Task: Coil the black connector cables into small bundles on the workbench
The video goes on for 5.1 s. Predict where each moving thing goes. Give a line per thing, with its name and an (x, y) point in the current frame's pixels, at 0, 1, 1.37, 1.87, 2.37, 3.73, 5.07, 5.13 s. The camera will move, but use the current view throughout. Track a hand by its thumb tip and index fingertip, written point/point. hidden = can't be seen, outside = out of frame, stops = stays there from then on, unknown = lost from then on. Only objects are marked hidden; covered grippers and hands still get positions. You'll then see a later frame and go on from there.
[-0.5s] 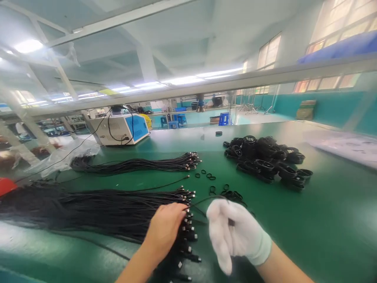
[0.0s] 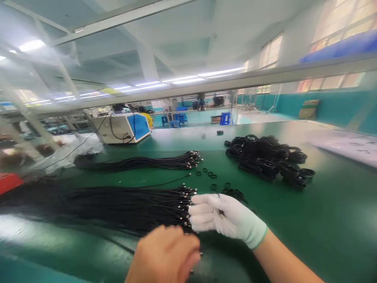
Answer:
black connector cable: (221, 212) (207, 235) (209, 233) (203, 235) (207, 233) (207, 220) (197, 265) (198, 266)
left hand: (196, 249)/(198, 249) (200, 228)/(195, 231) (187, 214)/(193, 220) (198, 242)/(192, 244) (181, 221)/(188, 226) (181, 242)/(188, 245) (190, 241)/(183, 246) (191, 243)/(186, 244)
right hand: (210, 196)/(196, 200) (204, 231)/(189, 236) (211, 232)/(188, 223) (197, 229)/(186, 225) (206, 225)/(192, 219) unknown

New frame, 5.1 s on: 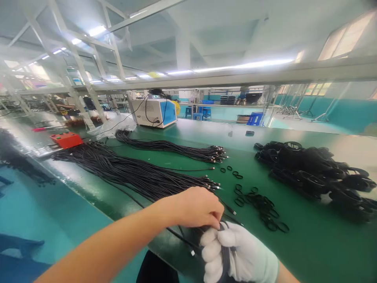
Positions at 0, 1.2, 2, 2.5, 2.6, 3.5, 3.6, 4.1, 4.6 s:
black connector cable: (225, 252) (223, 240) (225, 242) (225, 237) (225, 236) (225, 228) (230, 226) (227, 228) (224, 227)
left hand: (218, 229)/(213, 228) (213, 237)/(218, 231) (217, 234)/(228, 224) unknown
right hand: (224, 237)/(207, 242) (219, 263)/(214, 276) (227, 277)/(212, 266) unknown

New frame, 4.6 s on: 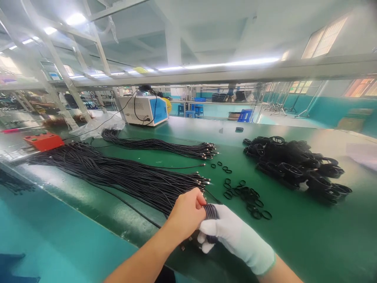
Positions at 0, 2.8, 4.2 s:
black connector cable: (211, 220) (215, 210) (221, 197)
left hand: (203, 212)/(204, 209) (221, 237)/(221, 204) (218, 200)/(221, 184)
right hand: (201, 227)/(194, 223) (206, 222)/(208, 188) (215, 203)/(212, 185)

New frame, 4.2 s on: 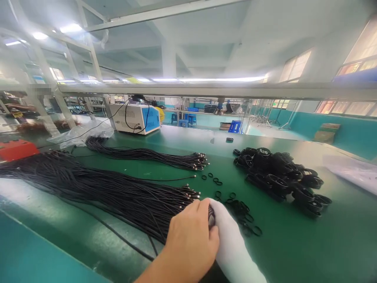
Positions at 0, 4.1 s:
left hand: (207, 221)/(210, 202) (174, 240)/(179, 241)
right hand: (204, 223)/(202, 202) (178, 271)/outside

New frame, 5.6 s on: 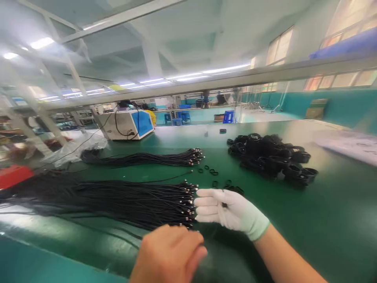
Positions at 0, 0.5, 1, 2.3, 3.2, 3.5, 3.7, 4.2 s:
black connector cable: (224, 205) (214, 224) (217, 209) (203, 238) (197, 270) (196, 239) (206, 217) (203, 215)
left hand: (203, 247)/(203, 249) (200, 195)/(201, 205) (199, 237)/(197, 247) (194, 213)/(197, 217) (189, 247)/(190, 245) (184, 220)/(189, 231) (176, 226)/(182, 232) (192, 233)/(192, 242)
right hand: (214, 191)/(201, 193) (211, 213)/(195, 218) (214, 197)/(204, 197) (205, 240)/(196, 231) (191, 265)/(187, 264) (196, 231)/(185, 223) (204, 203)/(193, 194) (192, 218)/(187, 211)

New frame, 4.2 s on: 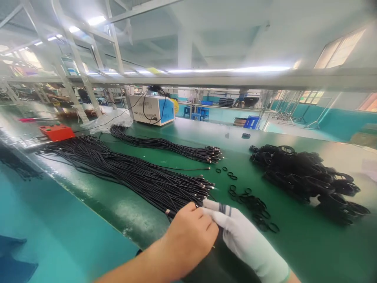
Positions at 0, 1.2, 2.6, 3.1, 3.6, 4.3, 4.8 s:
black connector cable: (224, 214) (216, 231) (231, 264) (220, 243) (221, 228) (218, 225) (221, 224)
left hand: (208, 228)/(207, 236) (208, 224)/(212, 219) (217, 245)/(233, 248) (210, 224)/(226, 232) (212, 220)/(216, 212) (207, 213)/(210, 209) (205, 210)/(209, 208)
right hand: (213, 213)/(206, 204) (215, 237)/(201, 242) unknown

